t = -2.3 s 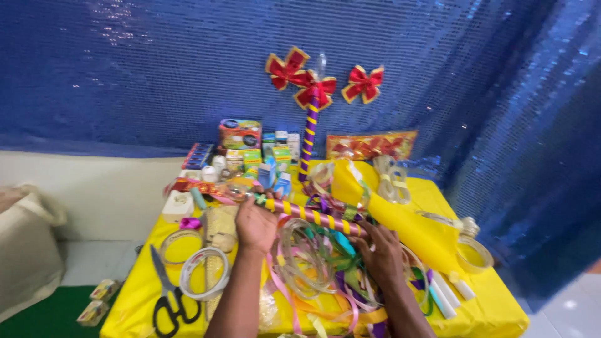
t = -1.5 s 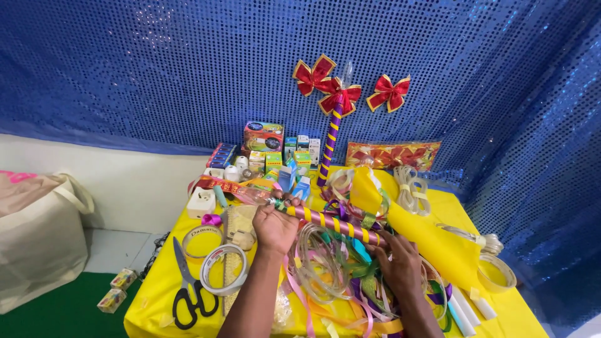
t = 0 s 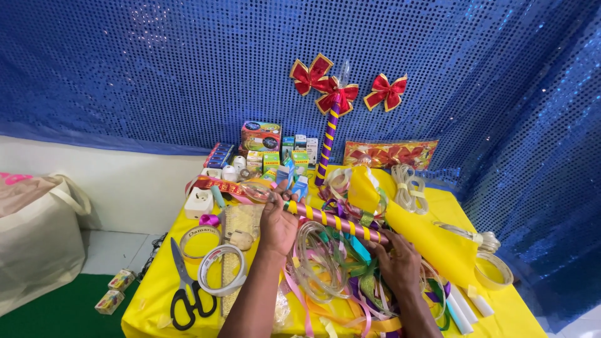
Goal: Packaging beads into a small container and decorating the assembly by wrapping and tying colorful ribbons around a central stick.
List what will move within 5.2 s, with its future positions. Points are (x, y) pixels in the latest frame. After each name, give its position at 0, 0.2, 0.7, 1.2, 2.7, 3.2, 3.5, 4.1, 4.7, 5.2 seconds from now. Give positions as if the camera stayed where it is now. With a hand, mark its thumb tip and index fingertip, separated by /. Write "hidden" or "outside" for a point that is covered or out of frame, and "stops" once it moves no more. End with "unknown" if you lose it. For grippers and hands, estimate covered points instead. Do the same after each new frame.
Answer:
pink stick with yellow spiral and bulb tip: (327, 219) (325, 218) (325, 218) (324, 217) (304, 217) (300, 214) (303, 217) stops
purple satin ribbon: hidden hidden hidden hidden hidden hidden hidden hidden (335, 213) (371, 198)
left hand: (279, 194)/(286, 183) (273, 193)/(284, 186) (276, 192)/(283, 187) (274, 193)/(277, 191) (252, 191)/(261, 186) (254, 194)/(259, 188) (253, 195)/(259, 189) (256, 194)/(262, 187) stops
right hand: (372, 245)/(382, 229) (371, 245)/(381, 230) (370, 246)/(381, 231) (373, 243)/(379, 231) (377, 239)/(375, 230) (381, 222)/(378, 214) (418, 202)/(407, 197) (373, 230)/(367, 226) (337, 215)/(333, 209) (392, 206)/(389, 188)

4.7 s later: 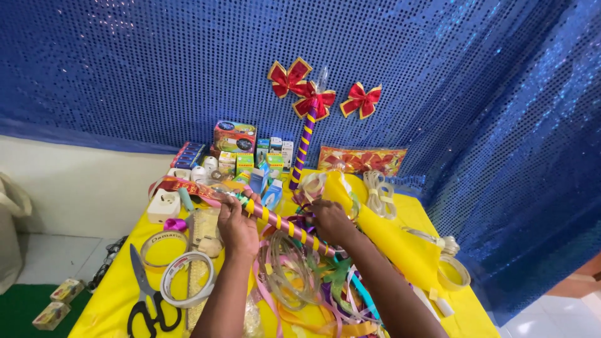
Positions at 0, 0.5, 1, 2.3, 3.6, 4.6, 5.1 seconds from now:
pink stick with yellow spiral and bulb tip: (279, 223) (278, 223) (279, 225) (274, 227) (282, 221) (266, 236) (271, 235)
purple satin ribbon: (308, 216) (344, 202) (326, 226) (361, 220) (351, 235) (308, 248) (317, 240)
right hand: (310, 219)/(306, 212) (364, 210)/(362, 193) (352, 218)/(353, 210) (371, 213)/(365, 201) (317, 253)/(314, 237) (320, 254)/(315, 254) (324, 250)/(321, 256)

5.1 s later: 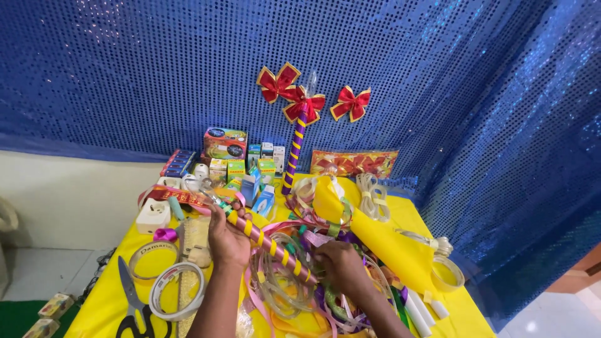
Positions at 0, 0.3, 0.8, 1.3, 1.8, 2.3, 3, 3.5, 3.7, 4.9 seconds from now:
pink stick with yellow spiral and bulb tip: (264, 242) (263, 240) (266, 242) (266, 243) (270, 242) (273, 241) (275, 240) (277, 237) (276, 232) (312, 232)
purple satin ribbon: (311, 246) (337, 222) (353, 222) (368, 214) (359, 225) (342, 233) (340, 236) (341, 237) (343, 239) (338, 221)
left hand: (213, 204)/(225, 198) (212, 204)/(225, 202) (216, 206)/(226, 202) (214, 207)/(226, 202) (220, 206)/(232, 201) (235, 207)/(246, 196) (237, 203)/(242, 201) (239, 198)/(245, 194) (243, 193)/(248, 187) (305, 189)/(321, 188)
right hand: (319, 255)/(315, 261) (344, 235)/(339, 230) (355, 233)/(351, 222) (373, 217)/(374, 201) (363, 220)/(361, 208) (346, 229)/(341, 225) (346, 237)/(341, 230) (347, 240)/(342, 233) (350, 238)/(345, 233) (351, 227)/(352, 212)

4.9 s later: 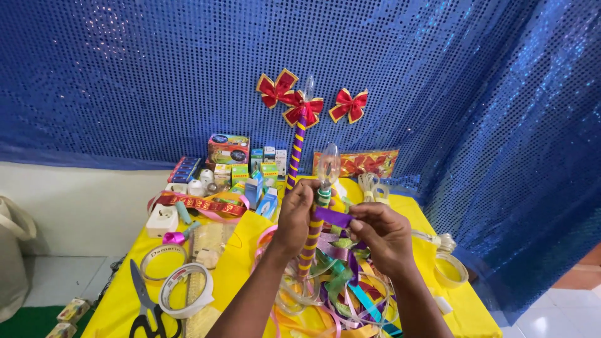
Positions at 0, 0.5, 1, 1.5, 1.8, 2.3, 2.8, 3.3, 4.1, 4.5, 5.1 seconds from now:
pink stick with yellow spiral and bulb tip: (314, 230) (316, 228) (317, 229) (319, 229) (319, 231) (319, 231) (316, 231) (309, 226) (321, 260) (289, 251) (286, 254)
purple satin ribbon: (338, 219) (342, 199) (342, 200) (343, 201) (343, 202) (345, 200) (343, 201) (337, 199) (328, 206) (309, 212) (271, 216)
left hand: (305, 189)/(321, 187) (313, 193)/(326, 192) (317, 192)/(326, 187) (313, 191)/(330, 191) (322, 197)/(331, 192) (326, 196)/(332, 193) (318, 192)/(325, 192) (305, 184)/(313, 185) (285, 204)/(297, 204) (254, 197)/(264, 197) (247, 203)/(254, 202)
right hand: (351, 224)/(352, 209) (351, 200)/(349, 187) (351, 202)/(346, 196) (352, 204)/(347, 196) (354, 201)/(348, 194) (355, 199)/(350, 195) (357, 199)/(353, 196) (354, 206)/(349, 200) (364, 207)/(358, 202) (359, 224)/(350, 217) (344, 250)/(337, 242)

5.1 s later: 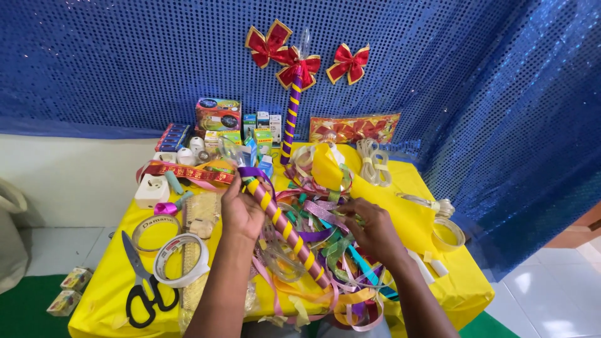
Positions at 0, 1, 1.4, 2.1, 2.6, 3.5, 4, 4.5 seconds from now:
pink stick with yellow spiral and bulb tip: (282, 223) (306, 257) (309, 260) (310, 260) (316, 258) (326, 255) (333, 252) (344, 248)
purple satin ribbon: (266, 186) (311, 211) (316, 215) (320, 217) (320, 215) (316, 207) (319, 209) (324, 212)
left hand: (239, 173)/(247, 171) (299, 204)/(306, 207) (308, 209)/(314, 210) (313, 212)/(318, 212) (315, 213)/(317, 211) (311, 207)/(311, 205) (318, 208)/(319, 211) (322, 208)/(321, 200)
right hand: (341, 219)/(334, 211) (326, 215)/(322, 206) (322, 219)/(324, 217) (331, 213)/(335, 212) (330, 210)/(329, 208) (317, 231)/(322, 201) (320, 228)/(323, 198) (328, 227)/(328, 198)

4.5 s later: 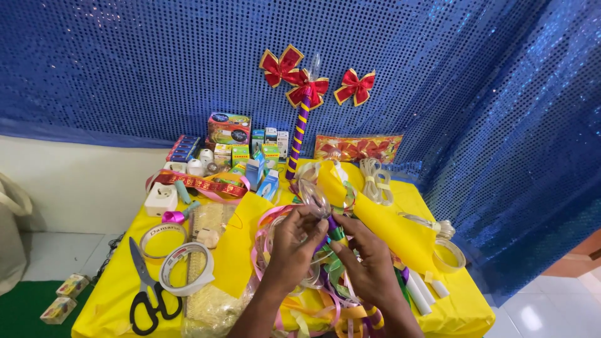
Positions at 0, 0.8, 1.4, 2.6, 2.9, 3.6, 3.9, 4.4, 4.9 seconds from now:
purple satin ribbon: (329, 228) (325, 233) (323, 231) (304, 252) (300, 261) (302, 261) (305, 255) (300, 258) (299, 264)
left hand: (327, 224)/(327, 217) (321, 233)/(320, 230) (318, 240)/(326, 222) (307, 227)/(311, 224) (312, 228)/(314, 226) (300, 226)/(299, 246) (290, 226)/(301, 235) (290, 245)/(293, 210) (303, 245)/(307, 225)
right hand: (332, 244)/(333, 215) (335, 238)/(340, 211) (336, 240)/(331, 216) (320, 242)/(312, 225) (318, 242)/(311, 229) (323, 242)/(315, 224) (325, 243)/(317, 223) (326, 246)/(315, 228) (322, 251)/(310, 234)

